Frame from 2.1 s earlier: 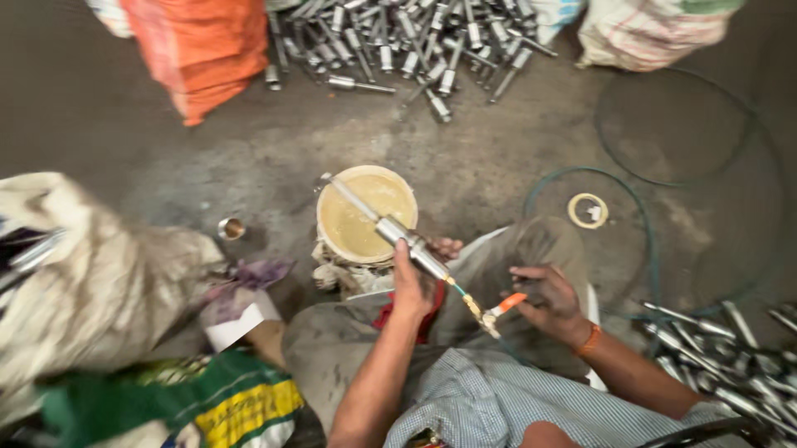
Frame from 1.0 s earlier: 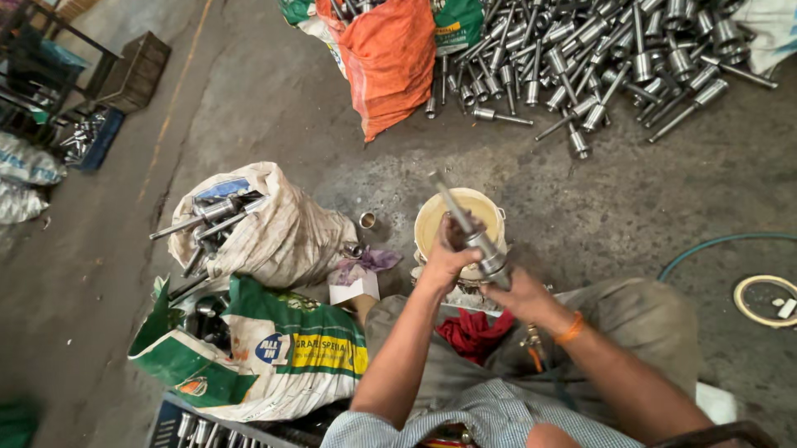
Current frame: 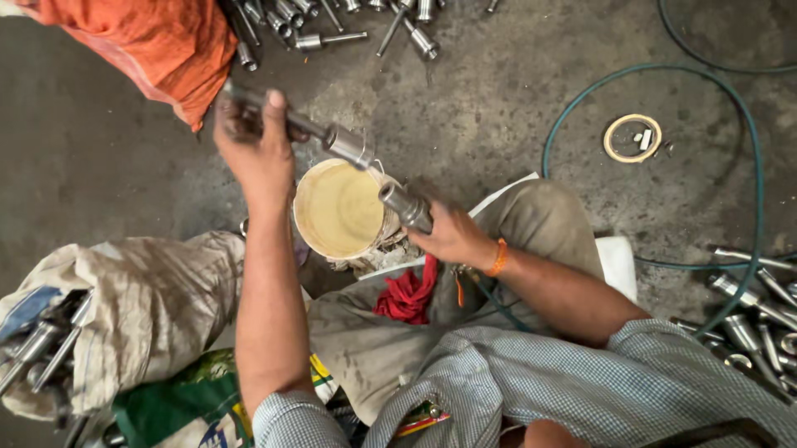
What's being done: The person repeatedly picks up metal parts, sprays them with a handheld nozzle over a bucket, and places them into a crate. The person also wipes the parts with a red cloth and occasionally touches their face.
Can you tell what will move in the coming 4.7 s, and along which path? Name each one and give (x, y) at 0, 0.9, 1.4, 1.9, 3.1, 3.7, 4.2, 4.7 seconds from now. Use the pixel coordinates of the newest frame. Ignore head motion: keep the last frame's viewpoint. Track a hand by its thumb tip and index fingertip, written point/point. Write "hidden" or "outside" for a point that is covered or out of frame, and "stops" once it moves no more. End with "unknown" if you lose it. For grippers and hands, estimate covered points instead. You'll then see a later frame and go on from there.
steel shaft with cylindrical cup end: hidden hidden hidden hidden hidden (297, 308) (345, 300) (326, 287)
steel nozzle with valve and hose: (407, 207) (403, 203) hidden hidden (399, 252) (378, 278) (419, 305) (406, 299)
left hand: (277, 99)/(267, 101) (340, 155)/(338, 135) outside outside outside (320, 288)/(343, 265) (371, 296)/(351, 250) (294, 299)/(266, 265)
right hand: (406, 232)/(410, 197) (404, 225)/(412, 201) (461, 187)/(468, 172) unknown

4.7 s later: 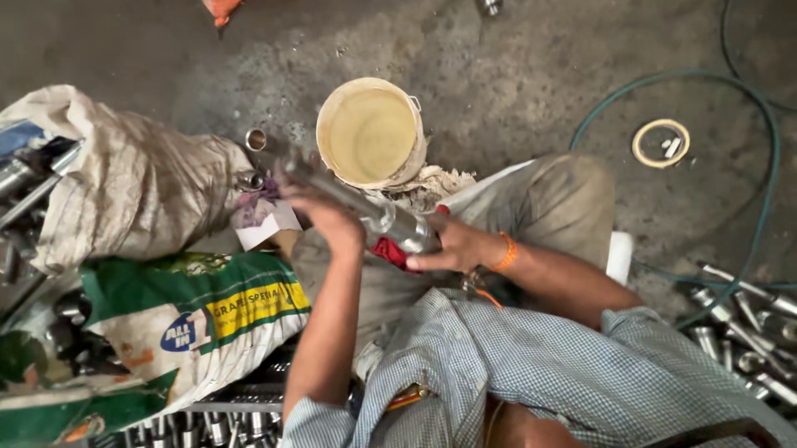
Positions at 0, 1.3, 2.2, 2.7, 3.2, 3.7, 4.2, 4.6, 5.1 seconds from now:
steel shaft with cylindrical cup end: (345, 199) (442, 143) (448, 137) (460, 160) (442, 131) (408, 123) (356, 171) (441, 140) (451, 146)
steel nozzle with valve and hose: (417, 236) (454, 178) (458, 173) (463, 174) (457, 176) (444, 183) (421, 221) (467, 190) (469, 195)
left hand: (315, 196)/(285, 162) outside/(530, 388) (423, 447)/(537, 360) outside/(537, 376) (316, 447)/(362, 412) (367, 238)/(362, 214) (400, 167)/(376, 142) (328, 362)/(389, 195) outside/(516, 382)
right hand: (411, 262)/(400, 233) (434, 199)/(442, 191) (437, 194)/(444, 185) (444, 194)/(457, 192) (437, 197)/(444, 185) (431, 198)/(443, 177) (408, 244)/(409, 204) (457, 216)/(456, 215) (453, 216)/(460, 216)

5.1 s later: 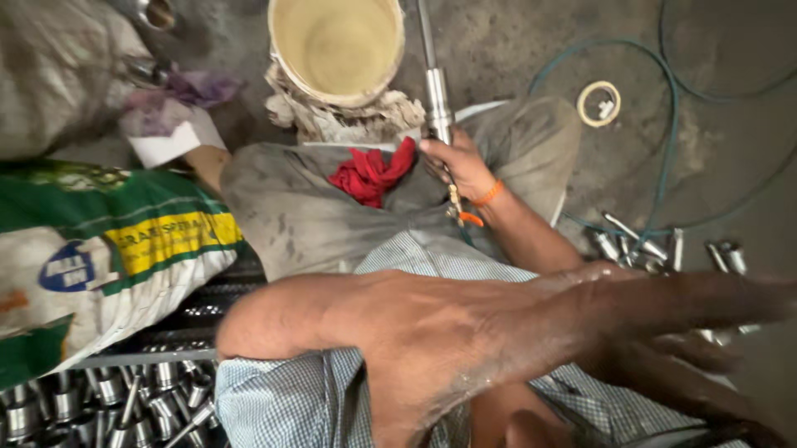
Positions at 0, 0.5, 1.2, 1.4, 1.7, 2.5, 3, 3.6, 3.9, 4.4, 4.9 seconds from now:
steel shaft with cylindrical cup end: (431, 65) (470, 48) (485, 36) (425, 87) (396, 91) (353, 80) (350, 74) (350, 63) (358, 61) (353, 53) (335, 42)
steel nozzle with valve and hose: (442, 124) (463, 113) (486, 121) (460, 159) (438, 167) (400, 128) (400, 123) (406, 98) (420, 87) (417, 73) (399, 46)
left hand: outside/(588, 296) (466, 249)/(476, 204) (462, 170)/(451, 166) (433, 148)/(450, 137) (426, 130)/(439, 144) (388, 106)/(420, 103) (367, 91)/(420, 92) (359, 78)/(412, 76) (382, 88)/(421, 80) (382, 81)/(418, 78) (354, 67)/(389, 43)
right hand: (422, 145)/(429, 146) (444, 132)/(442, 129) (462, 143)/(464, 132) (453, 183)/(454, 180) (458, 179)/(448, 181) (430, 183)/(411, 139) (429, 163)/(408, 128) (436, 130)/(430, 102) (445, 88)/(435, 84) (455, 63)/(430, 70) (464, 25)/(424, 58)

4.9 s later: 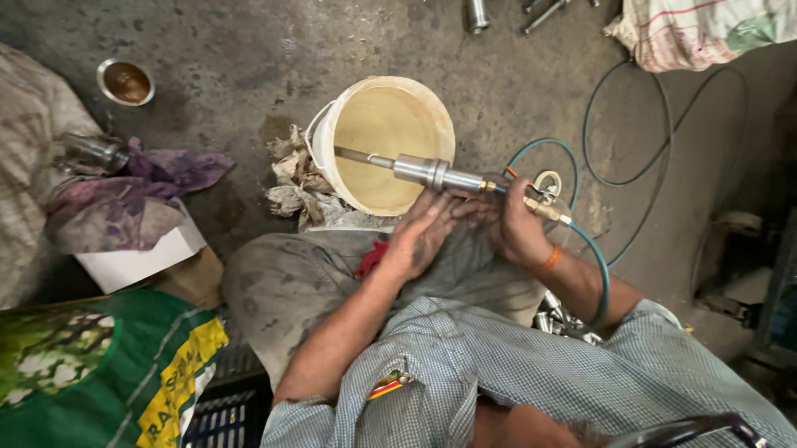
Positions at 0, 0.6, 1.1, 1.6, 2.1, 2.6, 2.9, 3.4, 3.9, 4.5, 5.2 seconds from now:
steel shaft with cylindrical cup end: (389, 163) (381, 158) (380, 157) (406, 171) (419, 163) (470, 220) (426, 173) (462, 169) (493, 167) (494, 60) hidden
steel nozzle with valve and hose: (461, 180) (446, 169) (440, 167) (451, 219) (454, 224) (496, 278) (451, 215) (459, 214) (485, 222) (473, 189) (473, 192)
left hand: (433, 208)/(453, 178) (425, 205)/(453, 177) (419, 202)/(447, 177) (407, 172)/(447, 187) (435, 184)/(459, 192) (543, 304)/(549, 266) (479, 206)/(466, 184) (521, 230)/(477, 152) (532, 136)/(513, 125) (519, 27)/(512, 25) (405, 192)/(405, 168)
right hand: (522, 174)/(469, 183) (505, 158)/(463, 171) (495, 161)/(459, 174) (464, 255)/(470, 220) (492, 253)/(497, 239) (481, 285)/(446, 281) (441, 230)/(441, 211) (453, 238)/(460, 214) (475, 241)/(474, 213) (465, 215)/(463, 200) (463, 218)/(462, 208)

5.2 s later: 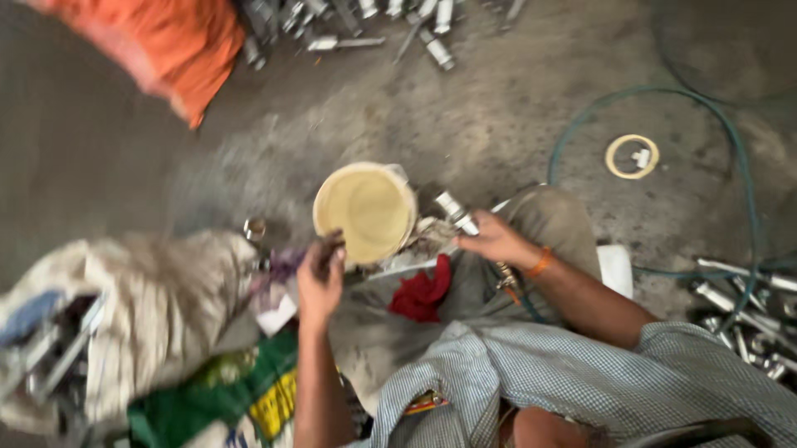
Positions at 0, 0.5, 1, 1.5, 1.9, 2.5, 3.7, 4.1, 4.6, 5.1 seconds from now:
steel shaft with cylindrical cup end: hidden hidden hidden hidden hidden outside (392, 340) (395, 331) (391, 318) (498, 204)
steel nozzle with valve and hose: (457, 214) hidden hidden hidden (491, 189) (429, 254) (454, 328) (455, 326) (456, 320) (499, 227)
left hand: (341, 250)/(340, 232) outside outside outside outside outside (344, 346)/(349, 346) (347, 344)/(350, 336) (339, 331)/(336, 326) (520, 343)/(511, 321)
right hand: (452, 241)/(454, 231) (509, 204)/(518, 211) (505, 204)/(516, 211) (485, 199)/(497, 206) (473, 195)/(493, 211) (433, 281)/(436, 268) (468, 348)/(459, 329) (467, 346)/(461, 329) (464, 343)/(452, 329) (481, 244)/(480, 228)

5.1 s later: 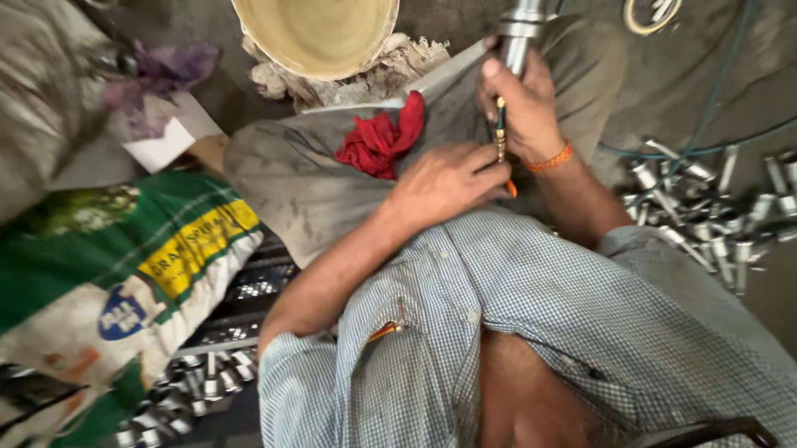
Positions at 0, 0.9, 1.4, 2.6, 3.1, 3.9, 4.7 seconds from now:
steel shaft with cylindrical cup end: (528, 5) (406, 39) (352, 16) (328, 8) outside outside outside
steel nozzle with valve and hose: (517, 45) (468, 131) (422, 94) (409, 51) (403, 4) outside outside
left hand: (502, 199)/(501, 172) (457, 93)/(483, 106) (408, 67)/(441, 60) (351, 42)/(413, 19) (354, 42)/(407, 15) (324, 41)/outside (319, 37)/outside
right hand: (488, 66)/(486, 45) (490, 142)/(470, 131) (444, 154)/(427, 94) (447, 71)/(449, 39) outside/(418, 30) outside/(394, 1) outside

